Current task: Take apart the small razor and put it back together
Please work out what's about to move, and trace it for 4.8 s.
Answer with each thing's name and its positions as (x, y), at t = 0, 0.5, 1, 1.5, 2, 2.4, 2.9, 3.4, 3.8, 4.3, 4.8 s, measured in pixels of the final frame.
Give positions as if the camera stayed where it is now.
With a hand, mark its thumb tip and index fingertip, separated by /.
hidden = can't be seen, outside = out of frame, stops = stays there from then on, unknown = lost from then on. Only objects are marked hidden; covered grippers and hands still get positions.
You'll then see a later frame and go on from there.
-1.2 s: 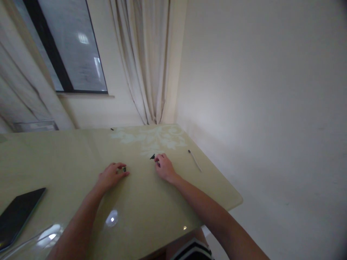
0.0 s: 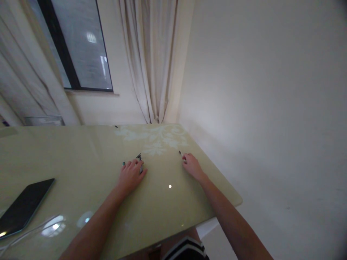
black and silver razor handle: (141, 165) (136, 166) (136, 166) (136, 166) (134, 163) (151, 159) (158, 166) (158, 169) (157, 168) (158, 168) (176, 154)
green razor blade cartridge: (138, 156) (135, 156) (135, 156) (135, 156) (132, 155) (150, 147) (151, 165) (151, 168) (151, 166) (150, 167) (162, 166)
thin white toothbrush: (184, 159) (152, 160) (151, 162) (151, 162) (150, 161) (152, 160) (154, 158) stops
left hand: (145, 169)/(144, 164) (132, 163)/(131, 159) (123, 163)/(122, 163) (123, 163)/(120, 162) (137, 167)/(132, 174) (151, 169)/(146, 173) (154, 168)/(154, 157) (154, 174)/(154, 163) (153, 172)/(153, 162) (154, 171)/(153, 161) (165, 171)/(165, 162)
right hand: (185, 163)/(182, 160) (149, 166)/(148, 163) (150, 167)/(148, 166) (149, 167)/(147, 166) (145, 165)/(145, 160) (151, 153)/(149, 157) (158, 166)/(156, 174) (157, 168)/(159, 176) (157, 167)/(159, 175) (157, 168)/(160, 176) (177, 147)/(171, 155)

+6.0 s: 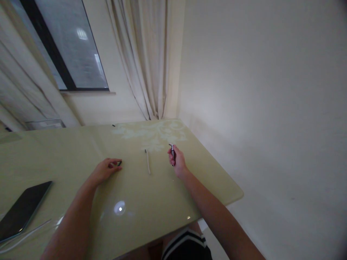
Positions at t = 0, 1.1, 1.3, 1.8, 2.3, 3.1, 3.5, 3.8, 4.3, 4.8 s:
black and silver razor handle: (173, 153) (163, 158) (162, 164) (162, 168) (163, 161) stops
green razor blade cartridge: (119, 163) (155, 159) (151, 162) (153, 166) (151, 161) stops
left hand: (122, 166)/(120, 162) (152, 160)/(154, 156) (151, 160)/(153, 167) (154, 166)/(157, 166) (152, 166)/(154, 158) (153, 166)/(152, 155) (152, 166)/(152, 155) (153, 167)/(152, 156) (153, 169)/(152, 158) (153, 166)/(152, 156)
right hand: (173, 144)/(169, 152) (155, 163)/(156, 163) (155, 166)/(155, 165) (155, 170)/(152, 164) (158, 164)/(156, 158) (158, 162)/(155, 162) (158, 162)/(156, 162) (158, 163)/(155, 163) (157, 164)/(155, 164) (157, 161)/(156, 162)

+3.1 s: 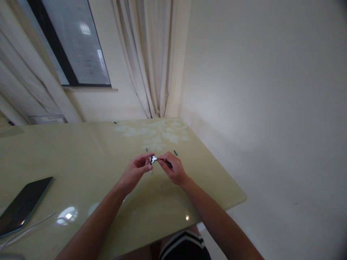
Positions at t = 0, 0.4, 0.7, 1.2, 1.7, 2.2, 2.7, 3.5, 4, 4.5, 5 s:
black and silver razor handle: (165, 161) (164, 161) (164, 162) (165, 163) (165, 160) (177, 148) (184, 150) (184, 154) stops
green razor blade cartridge: (151, 160) (151, 160) (152, 160) (152, 161) (152, 159) (169, 144) (179, 146) stops
green razor blade cartridge: (176, 152) (176, 152) (176, 152) (176, 152) (176, 152) (176, 152) (176, 152) (176, 152) (176, 152) (175, 150) (167, 160)
thin white toothbrush: (148, 153) (148, 153) (148, 153) (148, 153) (148, 153) (148, 153) (150, 162) (180, 153) (195, 146) (193, 144) (180, 152)
left hand: (154, 166)/(154, 154) (154, 166)/(154, 154) (154, 167)/(153, 155) (155, 169)/(154, 157) (154, 165)/(154, 155) (153, 160)/(151, 159) (151, 167)/(146, 174) (166, 166)/(162, 175) (175, 156)/(171, 149) (172, 155)/(170, 148) (169, 163)/(165, 160)
right hand: (160, 162)/(157, 162) (160, 162)/(157, 162) (160, 163)/(157, 163) (159, 164)/(157, 164) (159, 161)/(158, 162) (173, 147)/(171, 147) (181, 150)/(182, 152) (166, 149)/(165, 157) (186, 140)/(184, 151) (185, 141)/(183, 152) unknown

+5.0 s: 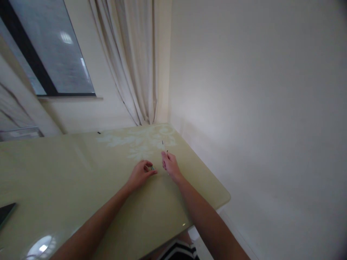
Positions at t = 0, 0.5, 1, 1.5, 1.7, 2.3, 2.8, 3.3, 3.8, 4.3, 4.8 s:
green razor blade cartridge: (152, 168) (138, 176) (144, 176) (143, 178) (135, 172) (130, 171) stops
thin white toothbrush: (157, 159) (138, 171) (141, 166) (139, 170) (138, 169) (133, 172) (133, 173) (135, 172) (132, 172) (134, 172) (135, 176)
left hand: (156, 171)/(152, 167) (145, 177)/(139, 171) (147, 179)/(143, 176) (147, 180)/(146, 170) (141, 174)/(137, 167) (136, 171)/(132, 166) stops

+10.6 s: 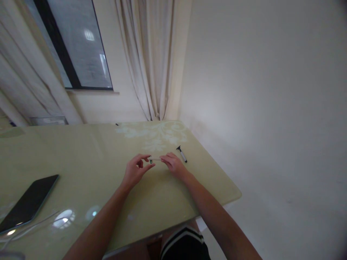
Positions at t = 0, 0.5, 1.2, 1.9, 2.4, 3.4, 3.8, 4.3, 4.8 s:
green razor blade cartridge: (151, 160) (151, 162) (150, 160) (148, 158) (147, 159) (148, 159) (148, 157) (150, 161) (155, 168)
thin white toothbrush: (160, 160) (161, 159) (157, 162) (160, 158) (159, 159) (158, 161) (160, 157) (159, 158) (165, 154)
left hand: (154, 163)/(150, 157) (153, 163)/(150, 158) (153, 163)/(150, 157) (151, 162)/(148, 156) (151, 161)/(147, 156) (151, 162)/(148, 156) (151, 161)/(147, 155) (153, 163)/(149, 158) (158, 170)/(153, 164)

